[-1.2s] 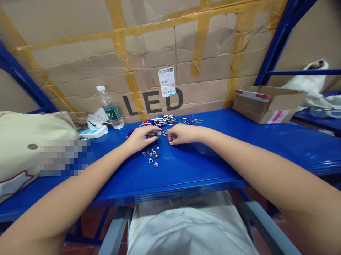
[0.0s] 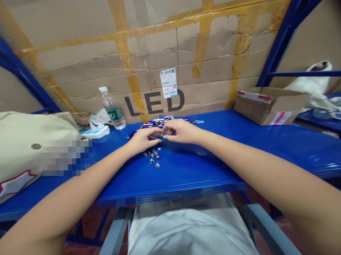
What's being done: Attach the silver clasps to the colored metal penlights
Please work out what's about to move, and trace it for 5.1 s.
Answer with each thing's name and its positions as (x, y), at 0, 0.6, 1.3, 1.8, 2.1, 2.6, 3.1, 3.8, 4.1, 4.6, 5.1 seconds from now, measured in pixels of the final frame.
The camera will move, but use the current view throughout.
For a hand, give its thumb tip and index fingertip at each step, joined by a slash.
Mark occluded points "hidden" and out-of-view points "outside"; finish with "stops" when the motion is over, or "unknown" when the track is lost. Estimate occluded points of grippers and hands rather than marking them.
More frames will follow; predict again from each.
silver clasp: (156, 153) (156, 153) (156, 153) (156, 153) (156, 153) (156, 153) (156, 153) (156, 153) (155, 152) (164, 132) (162, 130)
right hand: (167, 137)/(163, 134) (170, 138)/(166, 137) (169, 138)/(168, 138) (164, 138)/(162, 138) (165, 139)/(163, 138) (164, 138)/(163, 137) (163, 134)/(161, 133) (164, 140)/(160, 138) (157, 152)/(155, 153) (164, 130)/(162, 130) (164, 129)/(164, 131)

